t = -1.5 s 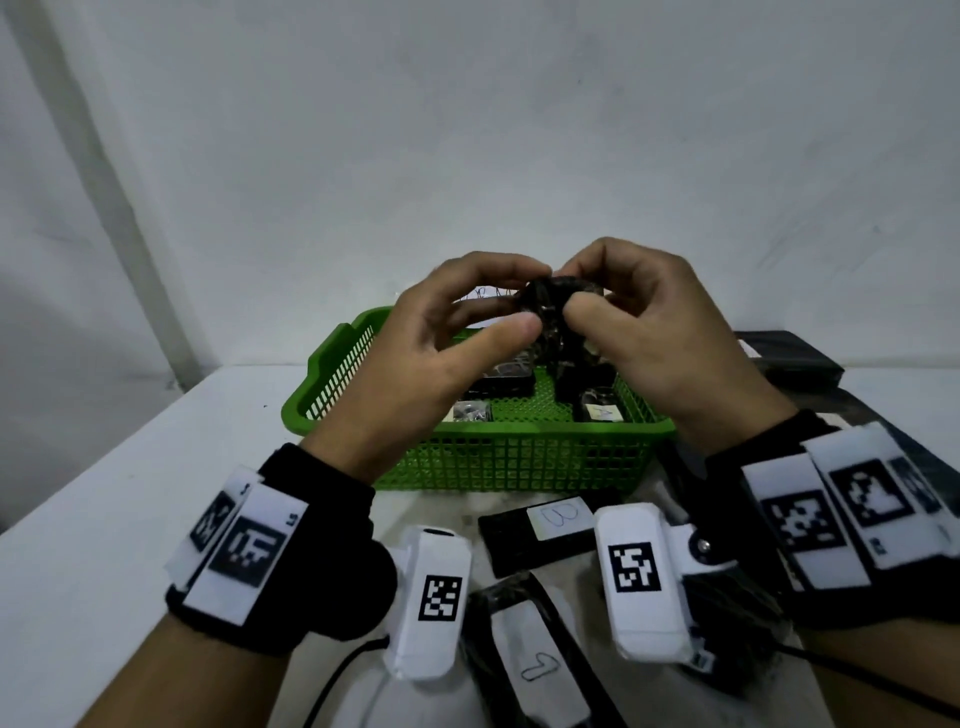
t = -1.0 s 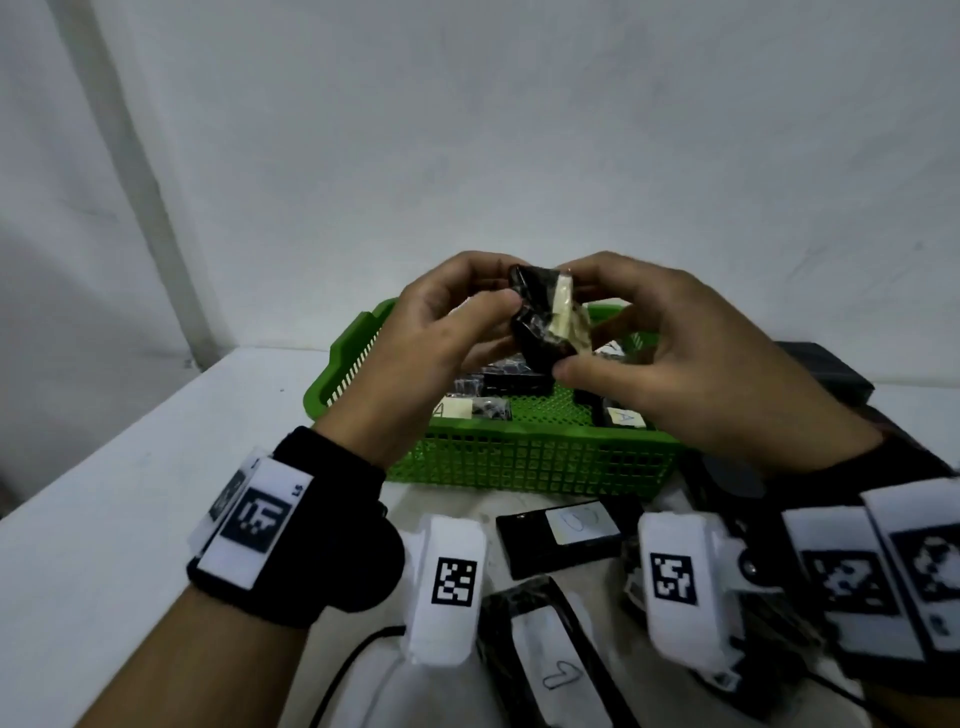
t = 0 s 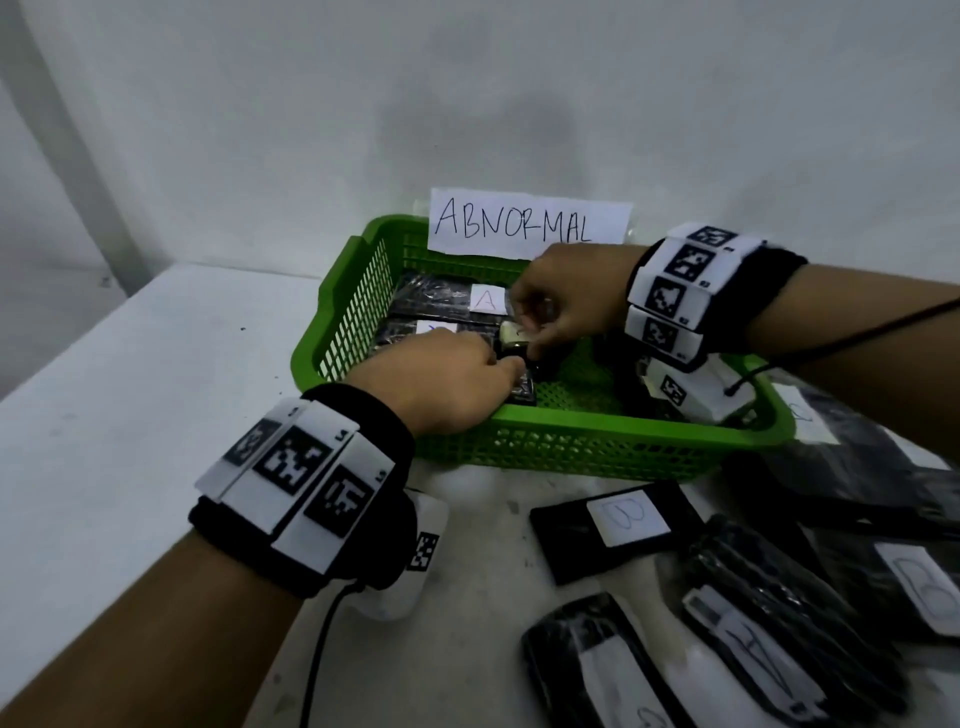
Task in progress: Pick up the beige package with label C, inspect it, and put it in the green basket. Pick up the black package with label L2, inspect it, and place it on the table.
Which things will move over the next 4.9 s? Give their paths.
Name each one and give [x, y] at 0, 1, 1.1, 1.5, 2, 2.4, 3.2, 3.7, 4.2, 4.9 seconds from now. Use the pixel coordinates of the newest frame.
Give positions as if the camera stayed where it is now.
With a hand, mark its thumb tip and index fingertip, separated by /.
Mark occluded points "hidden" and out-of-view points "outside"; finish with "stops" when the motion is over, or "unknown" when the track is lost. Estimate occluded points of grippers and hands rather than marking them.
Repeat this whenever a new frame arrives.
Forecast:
small package with beige label C: [514, 339] [544, 347] [544, 347] [544, 347] [544, 347] [544, 347] [544, 347] [544, 347] [544, 347] hidden
black package with label L2: [606, 675] [606, 675] [606, 675] [605, 692] [637, 431] [773, 271] [735, 273] [763, 278] [778, 274] [786, 299]
left hand: [522, 354]/[481, 396] [533, 310]/[516, 320] [551, 328]/[526, 343] outside/[585, 623] [674, 375]/[626, 345] [829, 273]/[769, 234] [783, 279]/[712, 228] [796, 263]/[755, 260] [790, 310]/[782, 186] [838, 261]/[775, 263]
right hand: [528, 356]/[536, 332] [563, 244]/[580, 247] [577, 287]/[594, 289] [630, 543]/[636, 545] [739, 426]/[736, 381] [858, 282]/[845, 237] [823, 296]/[820, 255] [865, 267]/[860, 281] [880, 286]/[815, 247] outside/[863, 247]

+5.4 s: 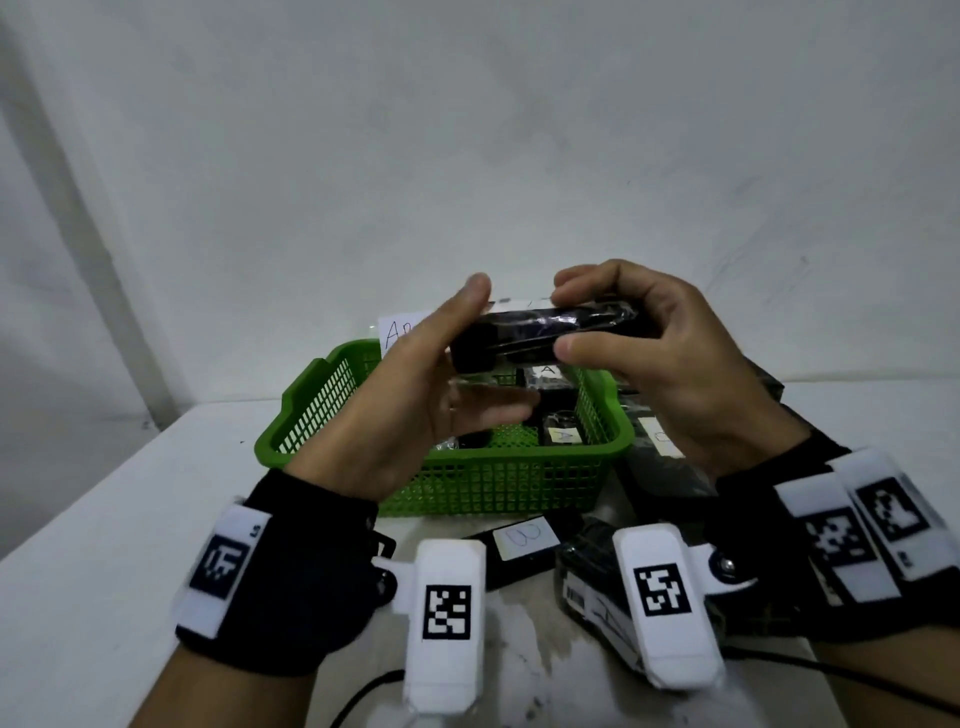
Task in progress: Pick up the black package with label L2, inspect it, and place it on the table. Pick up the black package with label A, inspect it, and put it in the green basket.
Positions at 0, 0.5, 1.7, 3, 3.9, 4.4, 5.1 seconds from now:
black package with label L2: [543, 333] [539, 342] [573, 318] [567, 326] [558, 332] [806, 320] outside
left hand: [501, 294]/[529, 319] [504, 329]/[512, 310] [552, 379]/[548, 324] [556, 370]/[543, 313] [570, 384]/[539, 275] [710, 312]/[706, 282] [887, 598]/[883, 548]
right hand: [554, 344]/[558, 301] [558, 326]/[562, 295] [558, 305]/[559, 279] [558, 296]/[561, 272] [542, 332]/[553, 302] [817, 328]/[769, 300] [945, 574]/outside

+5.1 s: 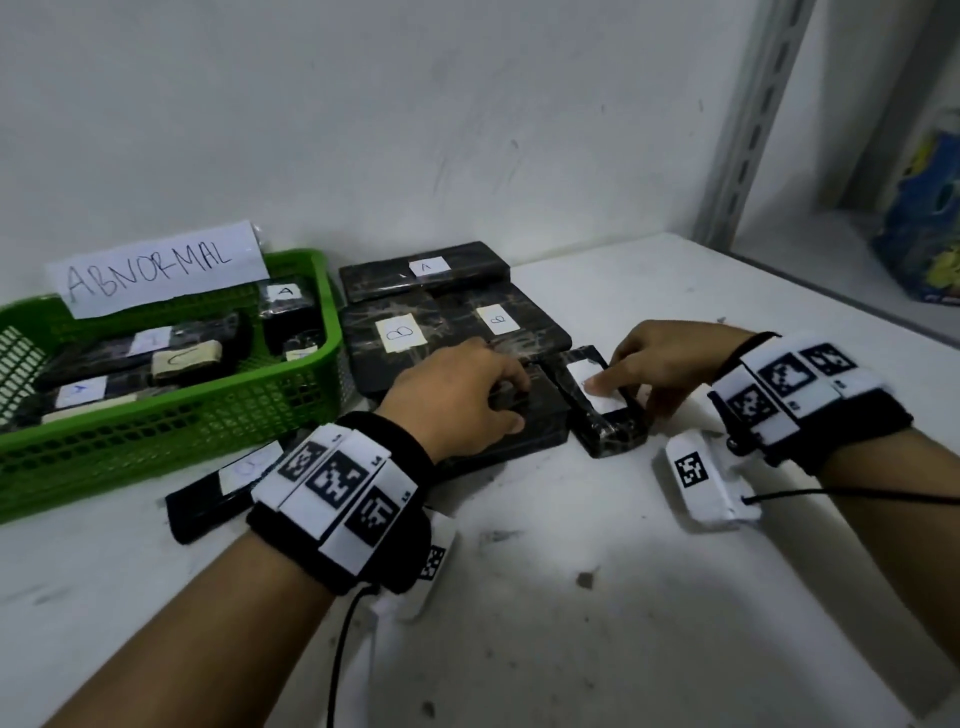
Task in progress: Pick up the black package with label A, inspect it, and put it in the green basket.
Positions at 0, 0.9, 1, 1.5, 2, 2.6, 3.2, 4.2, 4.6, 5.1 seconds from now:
black package with label L2: [597, 398] [548, 396] [548, 396] hidden hidden hidden hidden hidden hidden hidden
black package with label A and barcode: hidden [284, 534] [284, 537] [202, 412] [121, 293] [172, 274] [170, 275] [172, 272] [162, 270] [176, 299]
left hand: [529, 421]/[534, 384] [281, 476]/[289, 438] [261, 508]/[259, 440] outside/[12, 412] outside [2, 295]/outside outside/[12, 284] outside outside outside
right hand: [580, 391]/[617, 403] [293, 544]/[294, 473] [270, 546]/[273, 478] outside/[4, 435] outside/[26, 262] [42, 279]/[90, 237] outside/[57, 211] [30, 270]/[79, 258] [55, 301]/[87, 213] [57, 306]/[69, 235]

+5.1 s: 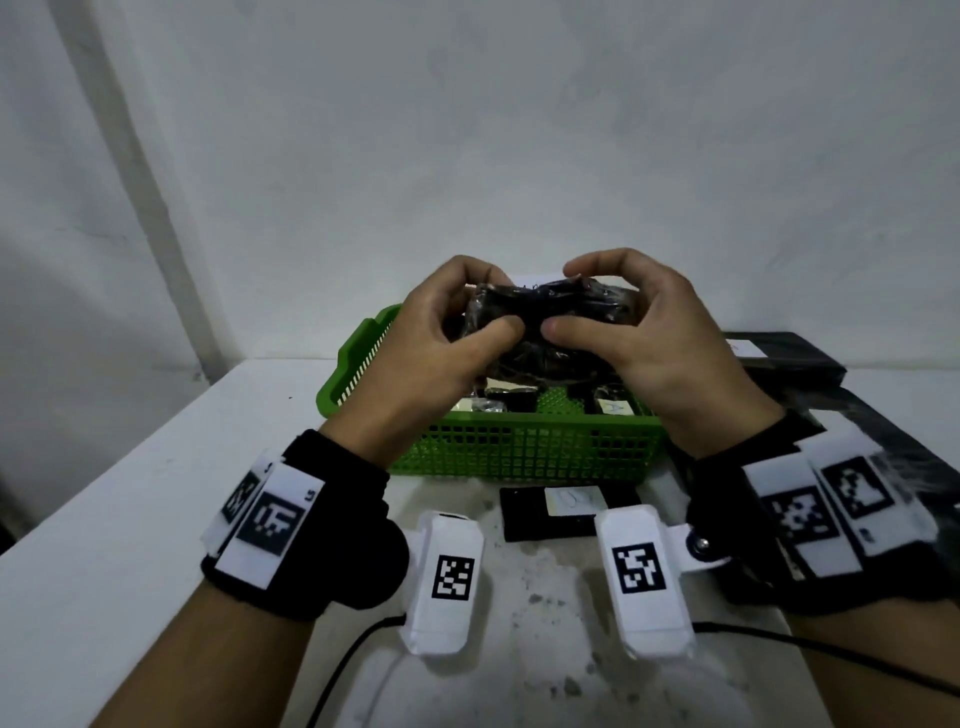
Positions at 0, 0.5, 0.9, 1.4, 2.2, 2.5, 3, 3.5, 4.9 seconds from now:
black package with label A and barcode: [543, 330] [531, 309] [562, 336] [562, 283] [578, 309] [576, 307] [560, 301] [560, 289] [568, 328]
left hand: [522, 316]/[513, 296] [518, 312]/[489, 296] [544, 348]/[528, 314] [549, 320]/[529, 267] [564, 349]/[549, 289] [543, 322]/[528, 272] [512, 333]/[535, 262] [525, 310]/[516, 268] [547, 345]/[531, 303]
right hand: [542, 325]/[564, 270] [567, 284]/[551, 279] [557, 304]/[595, 262] [617, 243]/[547, 270] [577, 294]/[568, 283] [565, 321]/[579, 258] [563, 299]/[560, 275] [574, 290]/[599, 188] [572, 294]/[543, 293]

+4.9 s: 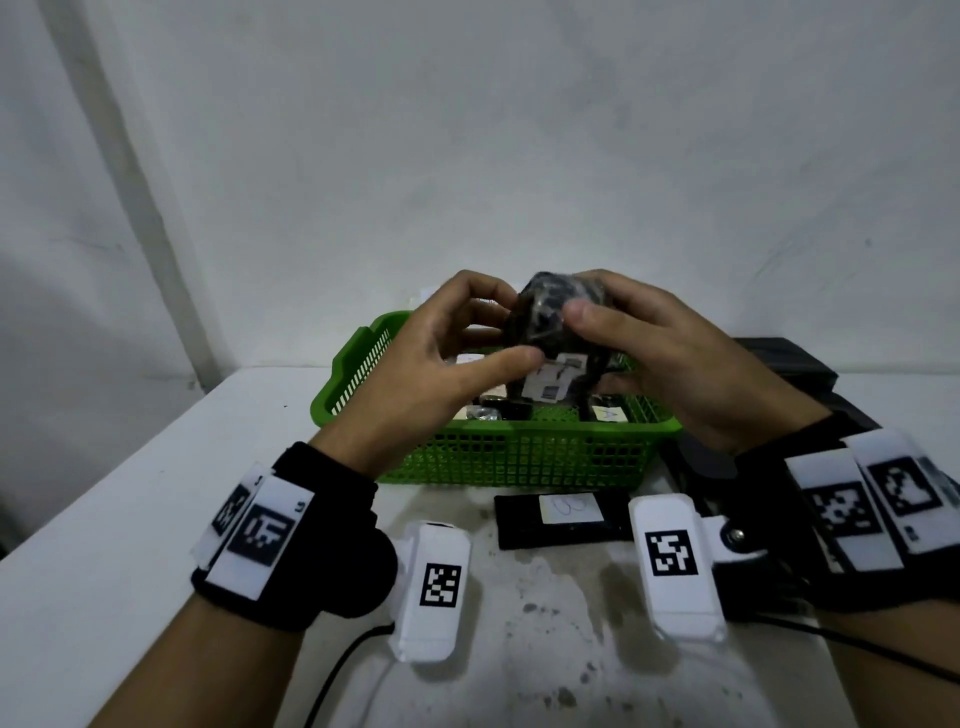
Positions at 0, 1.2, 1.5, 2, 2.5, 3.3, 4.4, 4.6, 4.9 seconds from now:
black package with label A and barcode: [558, 338] [501, 359] [531, 355] [537, 402] stops
left hand: [538, 355]/[522, 313] [529, 282]/[525, 292] [503, 293]/[498, 320] [478, 389]/[458, 432] [475, 395]/[452, 436] [478, 396]/[468, 425] [518, 401]/[521, 411] stops
right hand: [562, 304]/[533, 303] [523, 390]/[513, 321] [540, 367]/[546, 347] [553, 406]/[565, 386] [554, 400]/[567, 381] [570, 411]/[551, 394] [561, 371]/[555, 370] [560, 401]/[560, 385] [579, 415]/[579, 407]

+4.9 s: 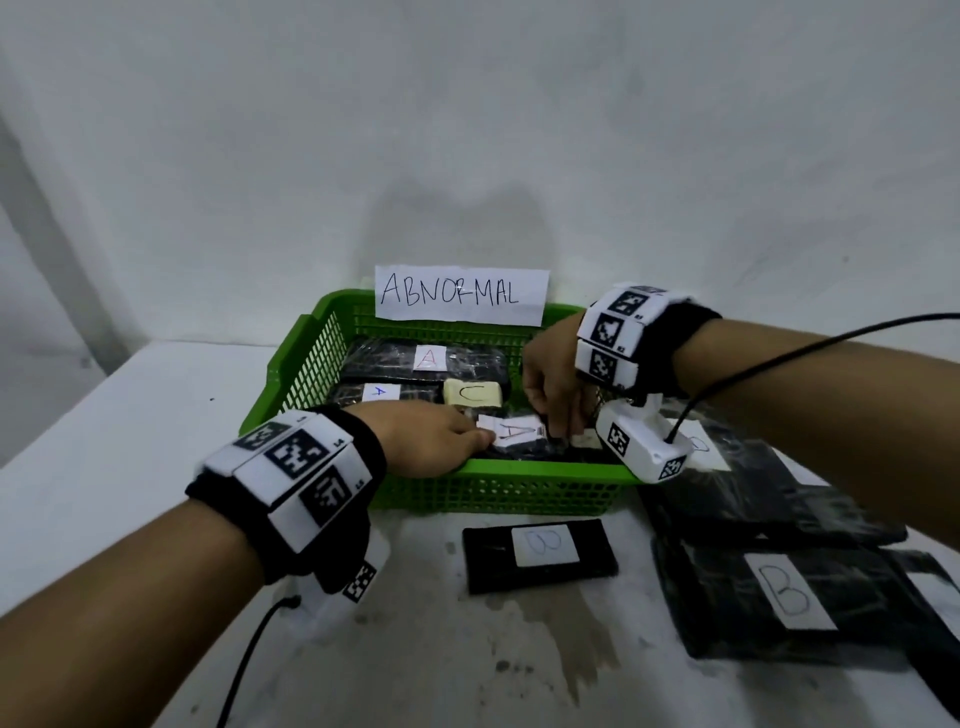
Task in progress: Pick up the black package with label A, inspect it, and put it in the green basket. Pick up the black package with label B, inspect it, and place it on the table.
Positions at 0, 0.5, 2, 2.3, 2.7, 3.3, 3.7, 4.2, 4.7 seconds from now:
slim black package with label B: [538, 554] [538, 554] [519, 405] [576, 292] [571, 340] [610, 296] [624, 308] [593, 333] [608, 326]
left hand: [498, 432]/[490, 431] [498, 434]/[499, 434] [492, 466]/[493, 441] [572, 343]/[559, 321] [567, 368]/[566, 334] [579, 396]/[599, 309] [620, 430]/[606, 351] [604, 429]/[582, 365] [623, 394]/[604, 359]
right hand: [556, 435]/[557, 424] [556, 420]/[551, 407] [570, 403]/[585, 282] [610, 291]/[610, 259] [605, 341]/[597, 307] [633, 320]/[604, 288] [602, 347]/[598, 311] [614, 356]/[605, 342] [639, 333]/[645, 333]

